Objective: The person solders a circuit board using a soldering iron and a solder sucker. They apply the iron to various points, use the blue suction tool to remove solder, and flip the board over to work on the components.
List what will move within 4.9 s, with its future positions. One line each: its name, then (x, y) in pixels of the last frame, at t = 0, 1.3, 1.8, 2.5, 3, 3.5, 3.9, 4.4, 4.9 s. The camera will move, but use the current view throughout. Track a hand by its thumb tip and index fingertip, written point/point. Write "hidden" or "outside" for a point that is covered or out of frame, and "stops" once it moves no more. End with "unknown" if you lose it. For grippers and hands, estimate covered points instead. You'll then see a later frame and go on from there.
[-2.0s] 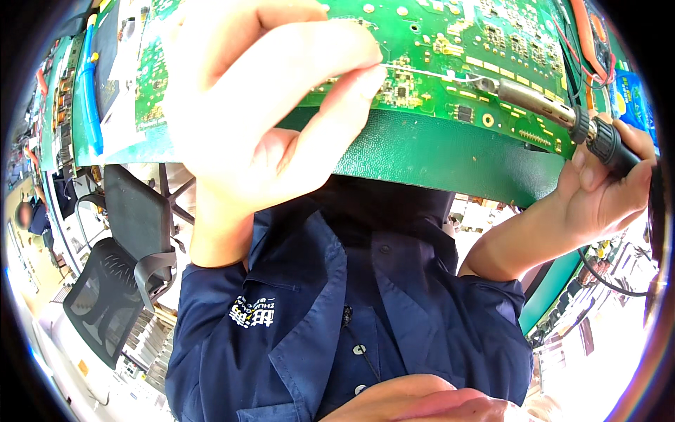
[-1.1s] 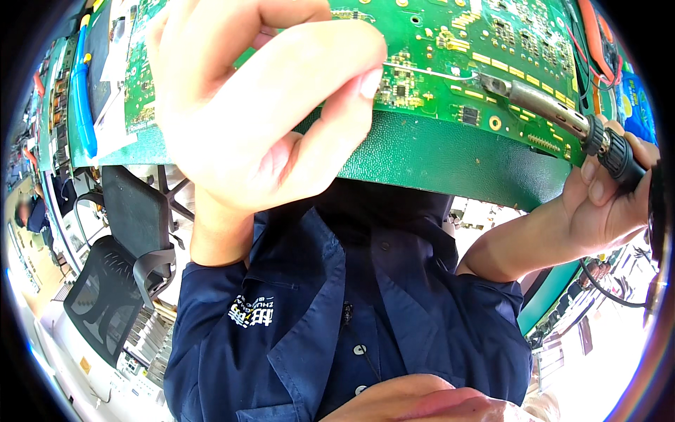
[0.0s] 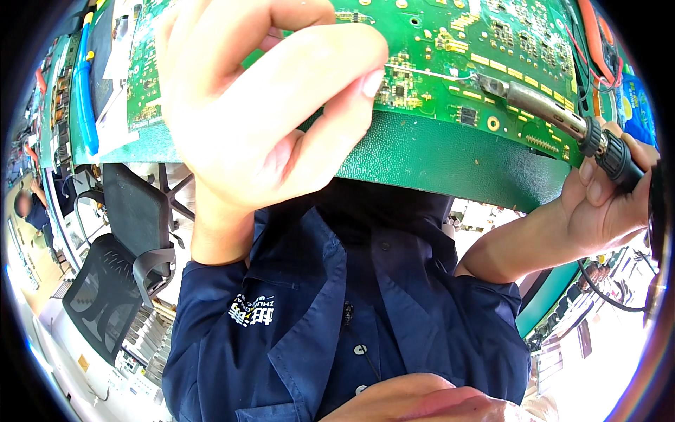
soldering iron: (596, 139) (595, 132) (595, 135) (595, 133) (594, 131) (593, 132) (588, 126) (591, 104) (593, 101)
blue solder sucker: (84, 82) (84, 82) (84, 82) (84, 82) (84, 82) (84, 82) (84, 82) (84, 82) (44, 148)
piece of solder wire: (422, 72) (425, 70) (423, 66) (423, 68) (424, 67) (429, 64) (411, 49) (156, 140) (156, 140)
left hand: (350, 55)/(362, 38) (354, 51)/(373, 37) (349, 51)/(366, 37) (351, 53)/(369, 40) (355, 52)/(374, 38) (364, 49)/(383, 39) (339, 43)/(350, 25) (114, 125)/(105, 115) (93, 104)/(85, 98)

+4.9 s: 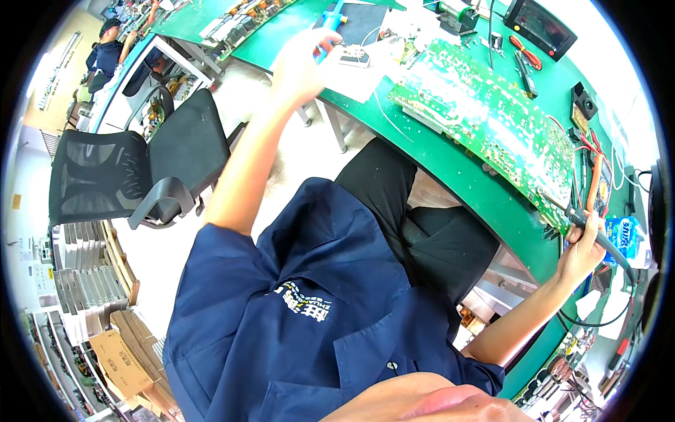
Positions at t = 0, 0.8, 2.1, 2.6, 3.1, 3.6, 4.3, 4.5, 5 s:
soldering iron: (576, 217) (576, 214) (572, 211) (570, 210) (570, 208) (594, 230) (579, 265) (570, 254) (563, 235)
blue solder sucker: (332, 23) (275, 32) (531, 156) (539, 178) (536, 180) (316, 76) (235, 89) (266, 83) (289, 73)
left hand: (342, 50)/(337, 39) outside (579, 78)/(560, 88) (581, 93)/(577, 105) (558, 81)/(564, 98) (251, 80)/(335, 58) (196, 101)/(249, 50) (268, 77)/(283, 49) (307, 65)/(306, 45)
right hand: (594, 213)/(586, 210) (592, 207)/(583, 209) (595, 207)/(584, 219) (594, 204)/(583, 218) (592, 204)/(582, 217) (612, 253)/(604, 232) (598, 298)/(591, 264) (592, 284)/(588, 253) (583, 257)/(580, 236)

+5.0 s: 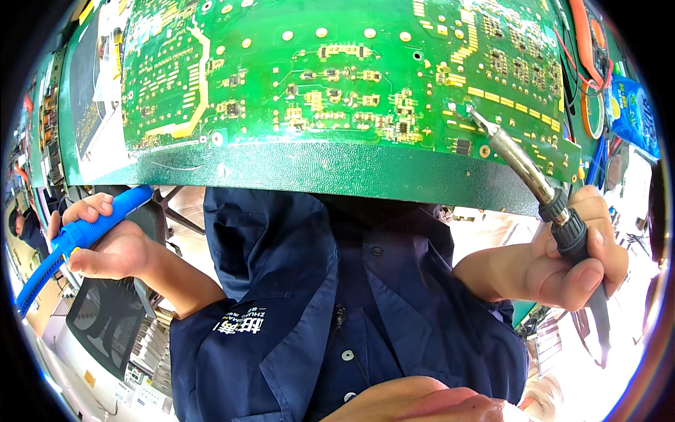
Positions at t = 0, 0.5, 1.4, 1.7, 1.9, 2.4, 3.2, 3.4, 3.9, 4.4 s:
soldering iron: (558, 209) (627, 207) (332, 403) (340, 404) (339, 395) (580, 324) hidden hidden hidden hidden
blue solder sucker: (80, 234) (83, 243) (300, 312) (299, 313) (313, 314) (77, 185) (102, 87) (103, 89) (94, 104) (97, 96)
left hand: (71, 272)/(58, 210) (86, 236)/(70, 209) (321, 282)/(331, 285) (345, 296)/(351, 303) (315, 283)/(319, 287) (91, 197)/(62, 188) (90, 91)/(82, 89) (88, 100)/(82, 97) (80, 109)/(78, 105) (81, 105)/(80, 99)
right hand: (590, 281)/(595, 227) (596, 320)/(646, 244) outside/(338, 372) (344, 402)/(339, 385) (360, 398)/(354, 389) (547, 368)/(595, 301) unknown

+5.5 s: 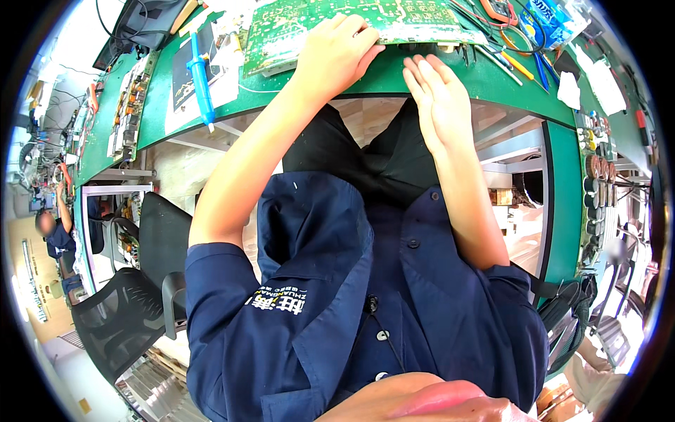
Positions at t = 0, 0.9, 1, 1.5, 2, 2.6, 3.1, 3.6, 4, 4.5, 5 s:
large green circuit board: (359, 16) outside outside outside outside outside outside outside outside outside outside
left hand: (380, 46)/(375, 36) (381, 11)/(374, 7) (381, 9)/(374, 5) (379, 9)/(371, 6) outside outside outside outside stops
right hand: (422, 63)/(425, 55) (436, 18)/(403, 24) (436, 15)/(401, 22) (429, 10)/(406, 20) (433, 7)/(405, 16) outside outside outside outside outside outside

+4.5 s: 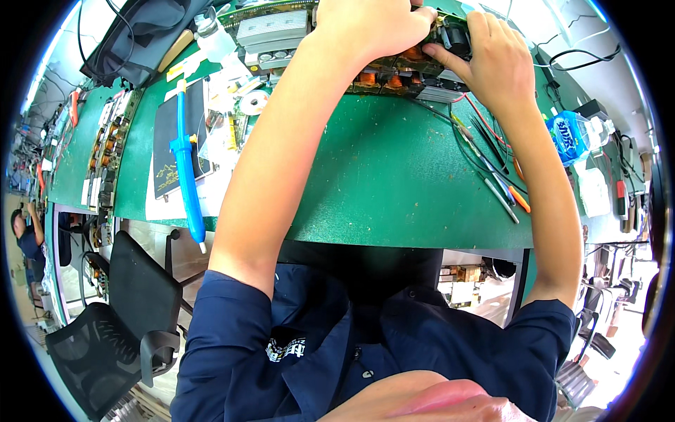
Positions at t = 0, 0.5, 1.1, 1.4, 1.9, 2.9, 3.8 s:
large green circuit board: (364, 55) (368, 58) (369, 60) (371, 60) (377, 54) (384, 54) (427, 141)
left hand: (428, 9)/(408, 5) (426, 5)/(408, 3) (421, 5)/(404, 2) (425, 6)/(406, 2) (435, 13)/(407, 4) (436, 17)/(408, 10) (414, 157)/(404, 150)
right hand: (430, 46)/(470, 22) (441, 41)/(473, 30) (444, 41)/(472, 24) (450, 48)/(470, 20) (497, 76)/(510, 49) (473, 60)/(492, 32) (459, 177)/(482, 166)

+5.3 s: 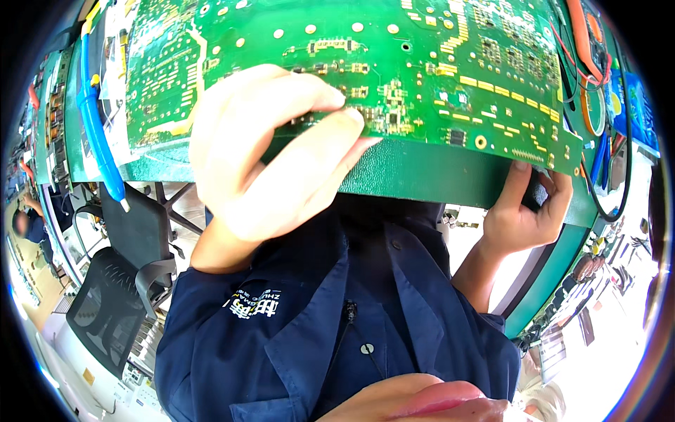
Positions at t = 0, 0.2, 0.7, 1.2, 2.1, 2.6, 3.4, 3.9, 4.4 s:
large green circuit board: (353, 63) (349, 68) (343, 81) (340, 85) (318, 4) outside stops
piece of solder wire: (157, 162) (157, 162) (157, 162) (157, 162) (157, 162) (157, 162) (157, 162) (157, 162) (157, 143)
left hand: (351, 127)/(349, 114) (349, 134)/(349, 118) (352, 151)/(363, 127) (346, 157)/(358, 127) (376, 124)/(363, 119) (380, 123)/(365, 118) (378, 122)/(358, 116) (112, 193)/(94, 184) (138, 149)/(135, 140)
right hand: (520, 152)/(550, 147) (523, 156)/(549, 151) (531, 172)/(552, 153) (524, 165)/(549, 159) (567, 224)/(606, 180) unknown

